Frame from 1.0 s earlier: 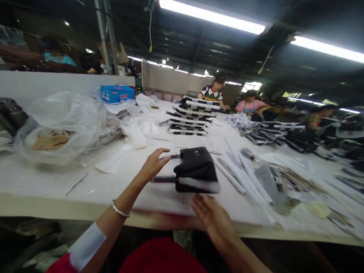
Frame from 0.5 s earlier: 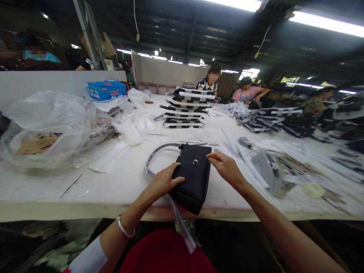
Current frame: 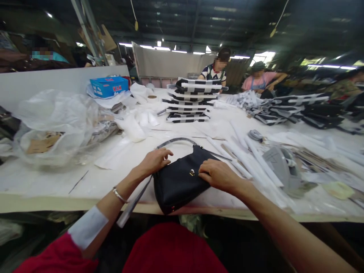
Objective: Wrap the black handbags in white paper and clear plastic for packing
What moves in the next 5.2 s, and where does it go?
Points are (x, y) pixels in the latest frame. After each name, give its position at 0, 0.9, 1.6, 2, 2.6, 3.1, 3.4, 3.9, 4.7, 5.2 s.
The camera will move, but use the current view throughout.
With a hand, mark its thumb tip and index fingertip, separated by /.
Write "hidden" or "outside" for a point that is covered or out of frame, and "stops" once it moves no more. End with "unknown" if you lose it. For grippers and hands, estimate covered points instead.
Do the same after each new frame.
black handbag with gold clasp: (183, 179) (188, 180) (188, 180) (190, 180) (187, 180) (186, 175) (192, 184) (192, 180) (194, 188) (195, 191)
left hand: (171, 161)/(174, 158) (189, 172)/(192, 172) (190, 174)/(192, 175) (191, 174)/(193, 175) (190, 171)/(193, 170) (191, 195)/(197, 174) (196, 204)/(206, 194) (170, 190)/(180, 180) (187, 159)/(187, 162) (186, 161)/(181, 158)
right hand: (200, 172)/(200, 175) (196, 173)/(197, 177) (196, 174)/(198, 177) (197, 170)/(198, 173) (225, 209)/(218, 212) (227, 225)/(218, 219) (217, 199)/(210, 182) (213, 200)/(201, 182) (213, 210)/(198, 199) (213, 213)/(199, 200)

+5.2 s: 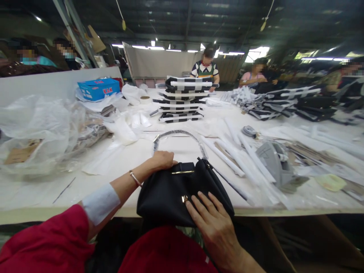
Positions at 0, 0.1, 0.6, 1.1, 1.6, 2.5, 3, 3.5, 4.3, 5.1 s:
black handbag with gold clasp: (184, 193) (184, 193) (184, 192) (183, 169) (185, 167) (180, 177) (179, 177) (177, 176) stops
left hand: (176, 162)/(172, 159) (175, 160)/(172, 155) (174, 137)/(171, 136) (171, 189)/(180, 169) (174, 174)/(182, 164) (156, 189)/(174, 179) (159, 192)/(175, 182) (185, 185)/(185, 169) (189, 185)/(190, 170) (189, 187)/(189, 174)
right hand: (201, 216)/(186, 203) (199, 216)/(186, 203) (196, 216)/(186, 202) (191, 185)/(189, 168) (191, 179)/(186, 167) (203, 190)/(188, 179) (176, 188)/(178, 169) (176, 184)/(177, 167) (189, 179)/(190, 166) (192, 175)/(189, 167)

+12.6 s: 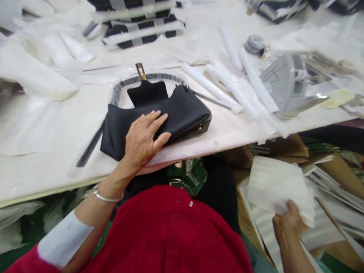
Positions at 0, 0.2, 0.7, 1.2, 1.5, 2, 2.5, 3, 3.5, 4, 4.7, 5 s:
white wrapping paper sheet: (280, 190) (282, 192) (250, 173) (199, 144) (151, 116) (156, 96) (168, 98) (146, 116) (147, 118) (145, 121) (151, 125) (149, 125)
left hand: (168, 133)/(167, 116) (168, 131)/(167, 116) (168, 133)/(166, 116) (169, 136)/(166, 123) (154, 145)/(157, 134) (158, 148)/(157, 133) (127, 150)/(141, 135) (133, 150)/(142, 140) (103, 135)/(93, 117) (103, 152)/(116, 143) (148, 137)/(153, 133) (148, 141)/(153, 137)
right hand: (272, 195)/(276, 195) (282, 202)/(286, 202) unknown

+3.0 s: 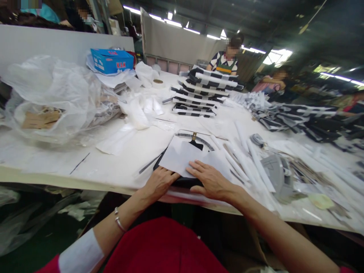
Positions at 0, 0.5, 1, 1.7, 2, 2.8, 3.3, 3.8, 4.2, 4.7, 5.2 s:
left hand: (174, 179)/(182, 174) (174, 164)/(165, 150) (166, 173)/(171, 170) (188, 174)/(191, 172) (190, 177)/(192, 175) (189, 178)/(192, 174) (190, 177)/(191, 176) (190, 177)/(196, 170) (195, 180)/(197, 170) (195, 182)/(194, 169) (191, 159)/(191, 161)
right hand: (193, 188)/(187, 170) (192, 196)/(185, 175) (195, 175)/(190, 166) (195, 182)/(192, 169) (199, 174)/(197, 171) (195, 173)/(191, 172) (194, 173)/(191, 171) (195, 172)/(193, 173) (199, 170)/(195, 167) (191, 161)/(187, 157) (191, 163)/(187, 158)

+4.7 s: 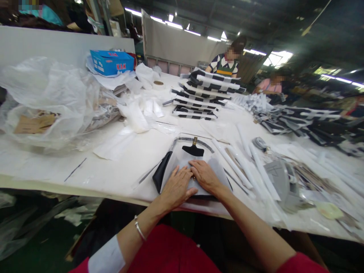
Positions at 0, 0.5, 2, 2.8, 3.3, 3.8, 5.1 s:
black handbag with gold clasp: (192, 174) (192, 174) (192, 175) (191, 176) (192, 178) (191, 179) (197, 181)
left hand: (196, 189)/(195, 175) (192, 164)/(192, 166) (191, 163)/(186, 161) (192, 162)/(186, 161) (174, 156)/(179, 150) (177, 156)/(182, 153) (187, 183)/(192, 183)
right hand: (192, 166)/(188, 162) (192, 168)/(188, 163) (193, 159)/(197, 164) (200, 157)/(206, 144) (198, 170)/(191, 169) (194, 179)/(190, 173) (199, 186)/(197, 183)

